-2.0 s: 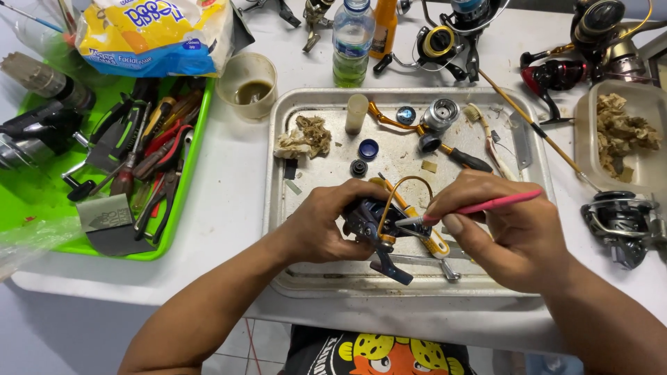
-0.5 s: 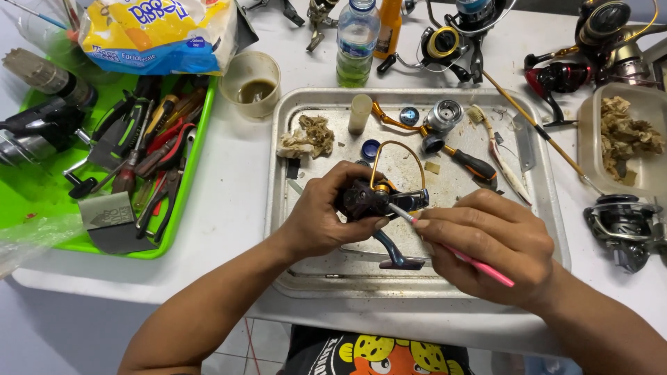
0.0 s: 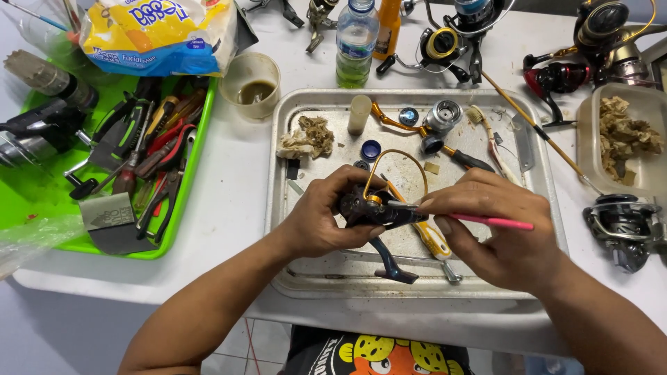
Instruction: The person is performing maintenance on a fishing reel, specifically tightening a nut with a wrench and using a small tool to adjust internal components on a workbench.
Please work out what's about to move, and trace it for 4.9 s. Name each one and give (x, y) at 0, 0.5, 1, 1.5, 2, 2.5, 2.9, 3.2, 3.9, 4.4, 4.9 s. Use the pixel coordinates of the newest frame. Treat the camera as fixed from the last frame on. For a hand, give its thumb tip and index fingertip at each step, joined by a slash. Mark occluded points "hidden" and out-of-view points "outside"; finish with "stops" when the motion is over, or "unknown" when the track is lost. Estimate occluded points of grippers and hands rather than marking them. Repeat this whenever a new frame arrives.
dark blue spinning reel with gold bail: (373, 210) (374, 215) (342, 165) (290, 124) (254, 119) (261, 125) (216, 102) (224, 99) (249, 102) (237, 99) (234, 99)
small pink paintbrush: (465, 218) (470, 210) (564, 183) (427, 178) (416, 186) (412, 190) (414, 190) stops
left hand: (379, 232)/(382, 187) (379, 238)/(386, 191) (343, 183)/(342, 149) (289, 134)/(299, 110) (254, 131)/(270, 101) (264, 138)/(268, 107) (211, 110)/(242, 103) (225, 101)/(223, 90) (259, 111)/(249, 94) (247, 107)/(245, 94) (245, 106)/(240, 89)
right hand: (436, 216)/(423, 208) (444, 214)/(427, 210) (546, 198)/(519, 173) (442, 187)/(428, 174) (410, 190)/(413, 184) (409, 196)/(409, 179) (411, 195)/(411, 173) (416, 184)/(421, 172) (511, 180)/(509, 173) (477, 150)/(482, 139) (439, 123)/(446, 89)

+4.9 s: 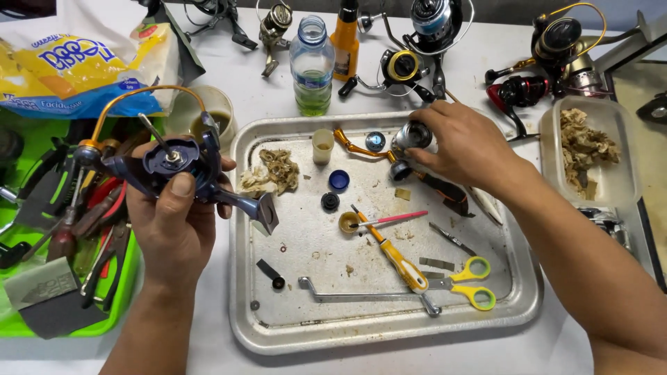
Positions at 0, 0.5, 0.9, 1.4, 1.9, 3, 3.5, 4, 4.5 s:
dark blue spinning reel with gold bail: (175, 167) (193, 170) (204, 169) (222, 184) (225, 189) (248, 195) (274, 214) (329, 277) (363, 321)
silver reel spool: (414, 138) (476, 93) (436, 132) (439, 151) hidden hidden hidden (440, 156) (440, 156)
left hand: (187, 176)/(182, 151) (201, 182)/(200, 146) (211, 176)/(232, 162) (233, 198)/(214, 162) (239, 202)/(229, 167) (262, 211)/(249, 175) (269, 234)/(283, 191) (285, 213)/(357, 259) (382, 254)/(395, 264)
right hand: (409, 154)/(414, 117) (471, 109)/(489, 70) (435, 148)/(440, 109) (430, 158)/(430, 124) (417, 130)/(402, 124) (408, 117)/(413, 139) (418, 180)/(414, 177) (433, 228)/(425, 219) (411, 254)/(410, 247)

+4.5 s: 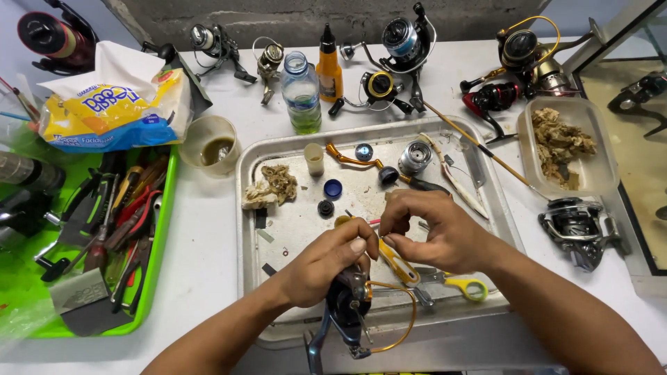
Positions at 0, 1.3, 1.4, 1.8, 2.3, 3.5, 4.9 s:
dark blue spinning reel with gold bail: (347, 302) (349, 305) (349, 306) (347, 307) (346, 306) (301, 291) (305, 296)
yellow screwdriver: (396, 265) (396, 265) (396, 265) (396, 265) (396, 265) (406, 256) (411, 229)
left hand: (360, 242)/(375, 252) (352, 247)/(375, 241) (354, 249)/(377, 241) (354, 247)/(367, 251) (356, 247)/(366, 255) (303, 220)/(315, 229) (314, 230)/(327, 239)
right hand: (383, 239)/(383, 234) (367, 236)/(362, 238) (367, 237)/(364, 238) (361, 247)/(356, 244) (365, 250)/(362, 234) (413, 276)/(414, 261) (399, 235)/(384, 244)

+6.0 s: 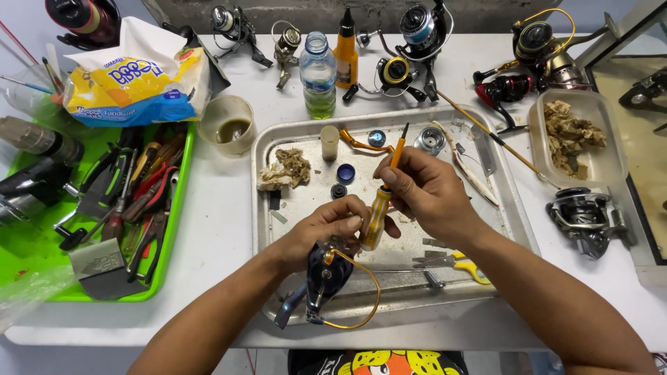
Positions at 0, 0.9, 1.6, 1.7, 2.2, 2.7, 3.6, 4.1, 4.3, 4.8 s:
dark blue spinning reel with gold bail: (327, 276) (325, 274) (326, 281) (328, 281) (329, 277) (333, 278) (334, 255) (321, 213) stops
yellow screwdriver: (380, 206) (374, 224) (383, 224) (384, 227) (382, 229) (379, 233) (389, 202) (434, 214) (434, 218) (434, 222)
left hand: (363, 215)/(364, 227) (362, 220)/(365, 234) (365, 233)/(372, 242) (367, 234)/(374, 244) (372, 235)/(374, 246) (374, 234)/(374, 248) (363, 202)/(363, 213) (318, 173)/(325, 180) (313, 172)/(321, 180) (312, 172)/(318, 176)
right hand: (387, 169)/(379, 174) (415, 174)/(406, 167) (415, 191)/(402, 185) (413, 200)/(407, 194) (404, 203)/(408, 207) (395, 209)/(402, 212) (404, 156)/(400, 169) (441, 203)/(441, 203) (444, 204)/(441, 210) (443, 209)/(457, 230)

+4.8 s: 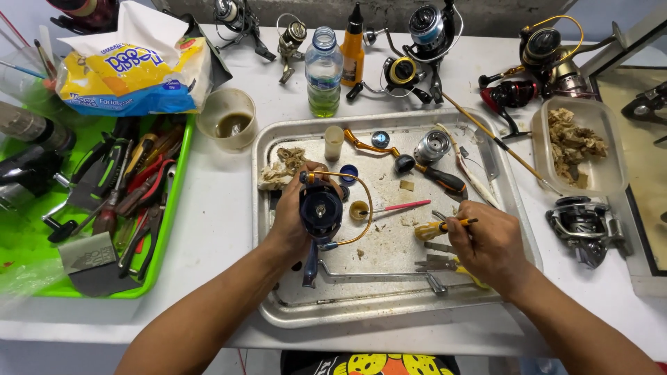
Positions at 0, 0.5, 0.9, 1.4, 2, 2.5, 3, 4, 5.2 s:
dark blue spinning reel with gold bail: (321, 211) (319, 234) (321, 259) (324, 262) (325, 264) (337, 275) (332, 273) (331, 273) (353, 216)
yellow screwdriver: (438, 228) (430, 230) (410, 204) (390, 208) (391, 211) (397, 227) (399, 226) hidden (427, 210)
left hand: (315, 172)/(321, 177) (327, 175)/(333, 183) (342, 193)/(347, 203) (346, 199)/(350, 210) (352, 204)/(353, 214) (362, 218)/(360, 228) (362, 216)/(362, 226) (364, 218)/(358, 230) (346, 202)/(358, 192)
right hand: (448, 216)/(461, 237) (428, 223)/(430, 220) (405, 214)/(400, 193) (401, 217)/(380, 197) (403, 219)/(383, 201) (412, 239)/(389, 217) (415, 240)/(382, 215) (408, 248)/(371, 218) (445, 231)/(405, 192)

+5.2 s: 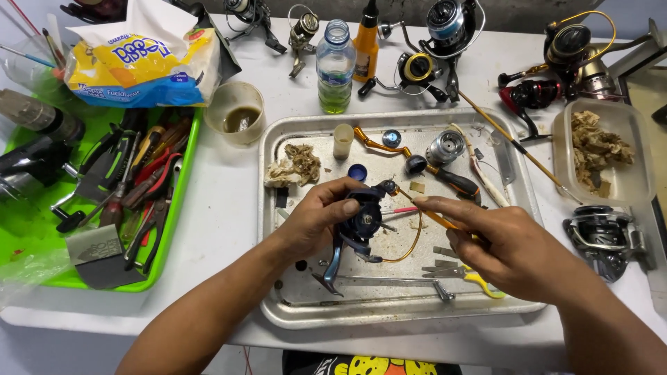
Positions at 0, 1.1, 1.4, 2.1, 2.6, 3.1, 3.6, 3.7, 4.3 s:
dark blue spinning reel with gold bail: (362, 221) (371, 233) (371, 232) (371, 231) (370, 230) (360, 216) (328, 182) (325, 178) (321, 176)
yellow screwdriver: (440, 219) hidden hidden hidden hidden (469, 251) (456, 154) (452, 138) (442, 119)
left hand: (355, 207)/(368, 196) (380, 241)/(384, 214) (381, 247)/(385, 213) (385, 247)/(385, 213) (385, 245)/(383, 213) (366, 214)/(369, 193) (311, 163)/(326, 153) (308, 160)/(322, 152) (304, 153)/(316, 148)
right hand: (459, 242)/(418, 199) (438, 276)/(392, 234) (437, 275)/(394, 237) (434, 272)/(398, 237) (435, 272)/(395, 236) (465, 268)/(426, 219) (453, 165)/(433, 136) (452, 151)/(430, 125) (449, 133)/(440, 114)

